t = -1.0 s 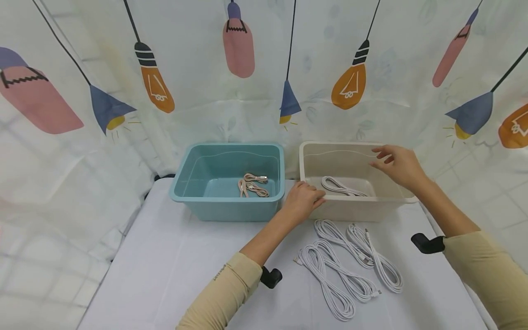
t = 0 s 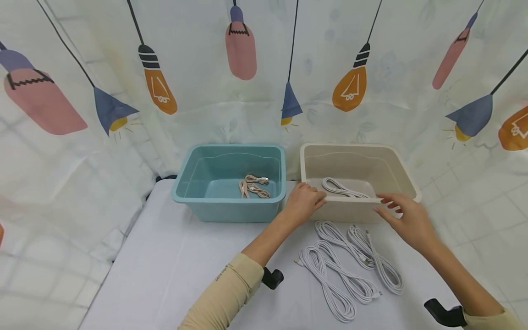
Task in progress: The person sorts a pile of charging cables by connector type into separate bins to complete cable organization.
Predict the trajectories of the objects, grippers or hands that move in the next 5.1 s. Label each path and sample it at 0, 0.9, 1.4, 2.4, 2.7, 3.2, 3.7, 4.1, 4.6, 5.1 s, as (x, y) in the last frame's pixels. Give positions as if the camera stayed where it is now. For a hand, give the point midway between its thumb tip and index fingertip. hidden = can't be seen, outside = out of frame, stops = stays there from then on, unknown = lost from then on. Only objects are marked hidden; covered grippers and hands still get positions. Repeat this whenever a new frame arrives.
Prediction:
coiled white cable: (376, 258) (376, 258) (375, 258) (377, 253) (380, 251) (384, 247) (389, 241) (394, 232) (396, 214) (394, 194)
right hand: (372, 204) (366, 241) (363, 249) (364, 247) (367, 244) (371, 240) (376, 234) (380, 225) (383, 208) (380, 186)

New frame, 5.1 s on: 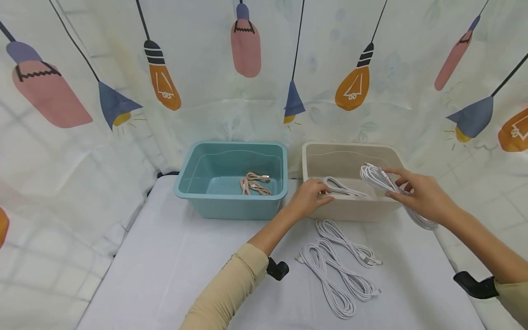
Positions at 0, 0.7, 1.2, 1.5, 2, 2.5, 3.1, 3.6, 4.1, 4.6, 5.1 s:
coiled white cable: (397, 192) (389, 170) (384, 162) (382, 158) (346, 184) stops
right hand: (382, 185) (374, 163) (369, 154) (368, 151) (371, 149) (376, 155) (376, 176) (368, 197) (357, 215) (343, 231) (339, 241)

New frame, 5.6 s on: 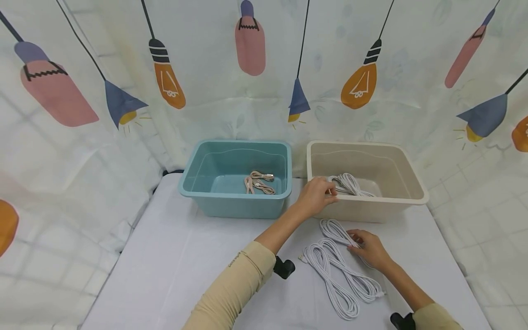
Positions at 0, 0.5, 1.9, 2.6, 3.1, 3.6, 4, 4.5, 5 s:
coiled white cable: (351, 242) (353, 241) (373, 233) (384, 217) (390, 196) (395, 175) (399, 165) (401, 157) (402, 154)
right hand: (342, 244) (346, 243) (370, 238) (384, 223) (389, 200) (390, 177) (393, 164) (396, 155) (398, 151)

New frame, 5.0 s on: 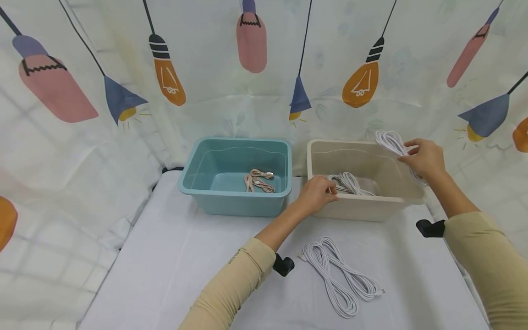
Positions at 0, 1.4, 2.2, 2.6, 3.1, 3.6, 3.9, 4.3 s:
coiled white cable: (403, 153) (362, 183) stops
coiled white cable: (348, 270) (348, 270) (348, 270) (348, 270) (348, 270) (348, 269) (349, 263) (356, 254)
right hand: (399, 151) (396, 174) (373, 214) (354, 234) (336, 252) (330, 260) (333, 256) (340, 248)

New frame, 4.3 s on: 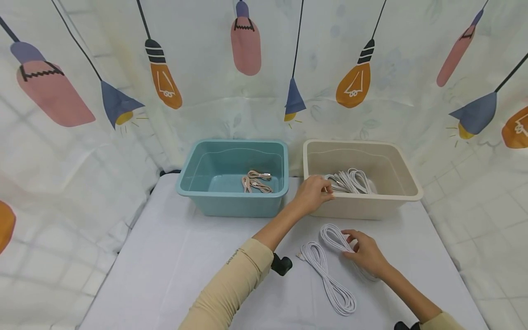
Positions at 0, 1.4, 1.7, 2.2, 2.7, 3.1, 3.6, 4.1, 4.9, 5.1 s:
coiled white cable: (351, 251) (378, 232) (384, 221) (387, 203) (388, 185) (379, 170) (370, 158) (363, 161) (340, 183) (340, 183)
right hand: (337, 247) (364, 226) (370, 213) (372, 196) (371, 176) (363, 162) (356, 151) (351, 144) (356, 150) (357, 154)

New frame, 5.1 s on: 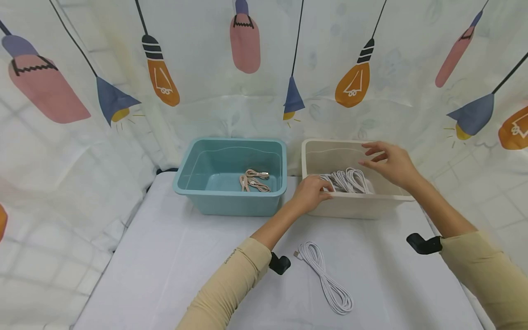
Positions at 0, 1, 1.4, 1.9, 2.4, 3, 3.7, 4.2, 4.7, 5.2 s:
coiled white cable: (323, 276) (323, 276) (323, 276) (323, 276) (325, 275) (326, 270) (334, 257) (344, 251) (352, 249) (363, 237)
right hand: (356, 154) (347, 209) (331, 228) (314, 254) (307, 261) (309, 256) (314, 249) (323, 247) (331, 245) (344, 232)

